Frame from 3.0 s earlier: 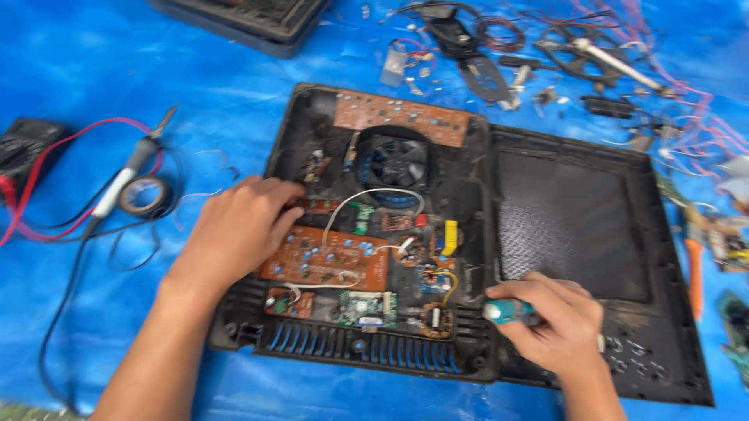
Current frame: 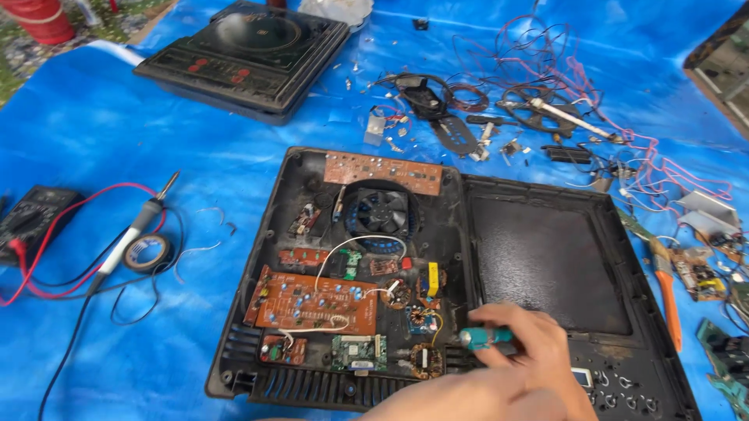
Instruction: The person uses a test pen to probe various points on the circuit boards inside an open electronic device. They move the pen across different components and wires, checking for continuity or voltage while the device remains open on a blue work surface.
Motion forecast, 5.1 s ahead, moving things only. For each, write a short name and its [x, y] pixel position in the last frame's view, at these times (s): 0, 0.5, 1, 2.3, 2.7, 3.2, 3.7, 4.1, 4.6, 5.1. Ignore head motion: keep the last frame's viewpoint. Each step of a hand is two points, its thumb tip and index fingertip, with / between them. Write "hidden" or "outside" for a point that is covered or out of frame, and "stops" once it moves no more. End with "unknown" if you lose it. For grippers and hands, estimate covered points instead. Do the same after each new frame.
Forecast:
teal test pen screwdriver: [489, 339] [507, 343] [532, 349] [472, 279] [484, 287] [485, 347] [500, 333] [488, 325] [506, 316] [492, 311]
left hand: [497, 352]/[499, 352] [539, 311]/[534, 318] [519, 330]/[535, 323] [452, 269]/[418, 262] [478, 278]/[417, 297] [504, 375]/[455, 338] [469, 348]/[469, 352] [451, 315]/[455, 321] [476, 309]/[471, 318] [446, 307]/[454, 308]

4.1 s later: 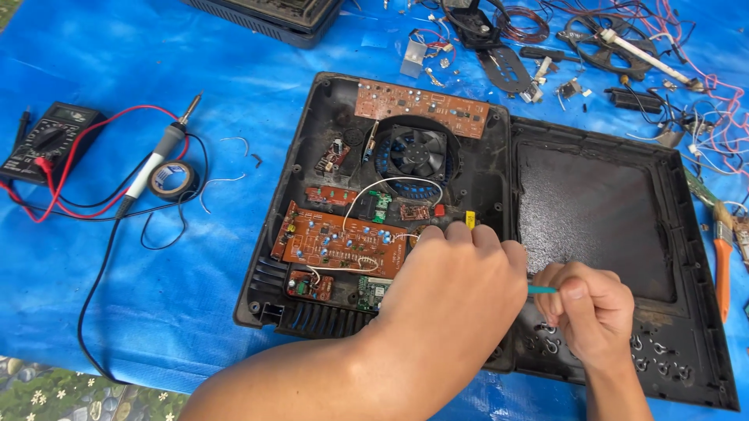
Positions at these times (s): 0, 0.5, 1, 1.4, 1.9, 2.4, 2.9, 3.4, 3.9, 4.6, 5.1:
teal test pen screwdriver: [529, 289] [550, 281] [534, 274] [534, 269] [520, 267] [507, 262] [508, 273] [503, 263] [492, 263] stops
left hand: [488, 275]/[492, 281] [518, 271]/[512, 280] [484, 267]/[492, 268] [481, 260]/[493, 266] [468, 262]/[485, 261] [448, 272]/[476, 257] [438, 287]/[474, 266] [425, 289]/[473, 268] [420, 262]/[449, 260] [409, 255]/[450, 246] [416, 258]/[453, 245]
right hand: [570, 283]/[560, 316] [583, 276]/[552, 305] [573, 274]/[550, 292] [566, 262]/[552, 281] [572, 263]/[553, 288] [547, 270]/[553, 268] [569, 269]/[552, 297] [555, 262]/[540, 264] [552, 267]/[554, 262] [533, 274]/[522, 270] [560, 279]/[537, 306]

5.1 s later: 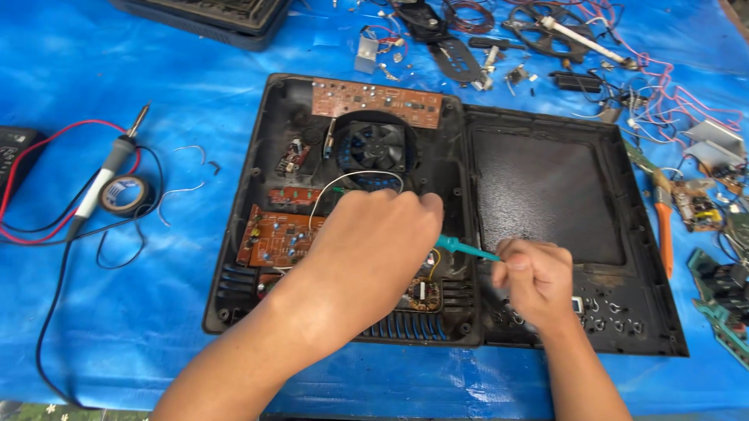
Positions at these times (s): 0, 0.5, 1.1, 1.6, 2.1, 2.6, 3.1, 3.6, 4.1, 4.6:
left hand: [379, 250]/[413, 234] [389, 245]/[414, 224] [387, 249]/[418, 224] [394, 242]/[418, 221] [390, 249]/[419, 223] [390, 249]/[417, 222] [383, 256]/[414, 228] [374, 249]/[407, 235] stops
right hand: [512, 255]/[497, 283] [485, 252]/[486, 253] [497, 243]/[504, 242] [501, 241]/[509, 242] [517, 244]/[512, 252] [512, 245]/[506, 251] [523, 247]/[502, 269] [514, 254]/[498, 261] [494, 254]/[492, 256] [502, 246]/[490, 238]

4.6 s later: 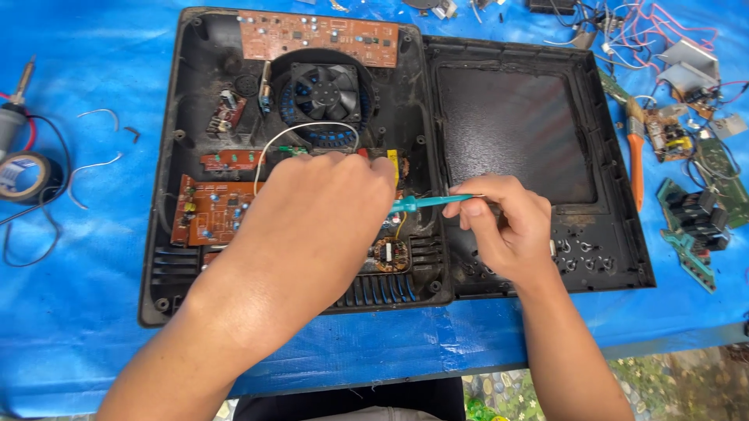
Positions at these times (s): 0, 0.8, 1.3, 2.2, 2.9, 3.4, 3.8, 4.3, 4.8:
teal test pen screwdriver: [411, 203] [413, 203] [420, 208] [424, 218] [431, 209] [424, 205] [430, 220] [426, 205] [424, 210]
left hand: [328, 212]/[364, 202] [342, 216]/[373, 201] [342, 220]/[375, 198] [343, 217]/[373, 198] [348, 220]/[380, 201] [351, 222]/[379, 206] [349, 222]/[378, 206] [348, 223]/[376, 204] [360, 221]/[385, 205]
right hand: [471, 201]/[457, 193] [467, 204]/[465, 201] [468, 210]/[470, 204] [465, 217]/[466, 213] [481, 211]/[483, 204] [459, 210]/[466, 206] [476, 218]/[476, 225] [471, 214]/[476, 219] [456, 210]/[462, 206]

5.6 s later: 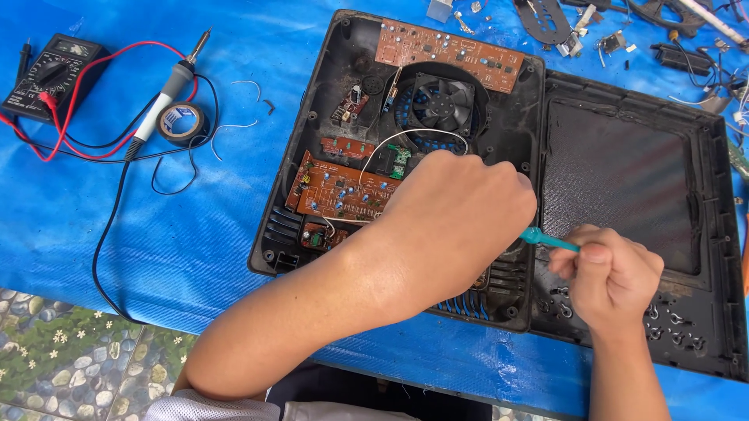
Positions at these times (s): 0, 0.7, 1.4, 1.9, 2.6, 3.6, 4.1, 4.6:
left hand: [470, 224]/[500, 218] [465, 226]/[497, 215] [465, 223]/[496, 212] [452, 217]/[488, 207] [458, 218]/[491, 208] stops
right hand: [591, 240]/[566, 252] [569, 241]/[576, 240] [572, 236]/[584, 229] [584, 232]/[568, 240] [570, 232]/[576, 234] [572, 240]/[559, 251] [557, 248]/[560, 241] [534, 241]/[549, 232]

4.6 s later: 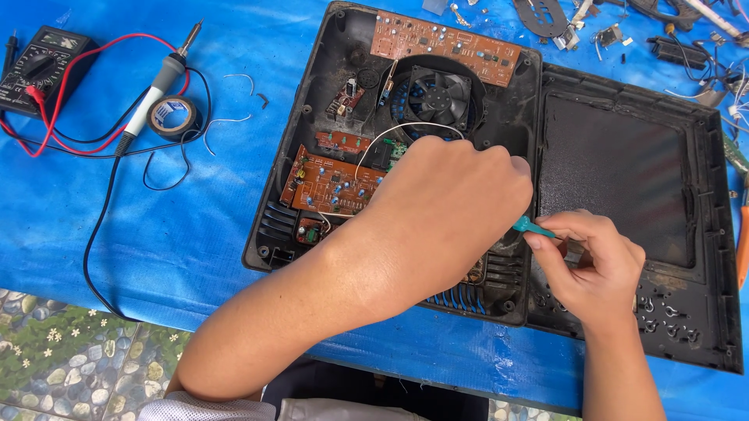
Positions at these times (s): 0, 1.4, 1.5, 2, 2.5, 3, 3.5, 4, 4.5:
left hand: [458, 213]/[491, 199] [459, 211]/[499, 193] [456, 212]/[497, 191] [461, 210]/[497, 199] [462, 213]/[498, 198] [462, 212]/[498, 199] [461, 213]/[498, 201] [502, 202]/[530, 198] [571, 205]/[603, 224]
right hand: [532, 235]/[547, 225] [529, 234]/[543, 225] [528, 234]/[545, 227] [545, 232]/[546, 233] [536, 239]/[556, 233] [551, 234]/[547, 235] [534, 238]/[563, 231] [556, 239]/[550, 238] [582, 244]/[604, 283]

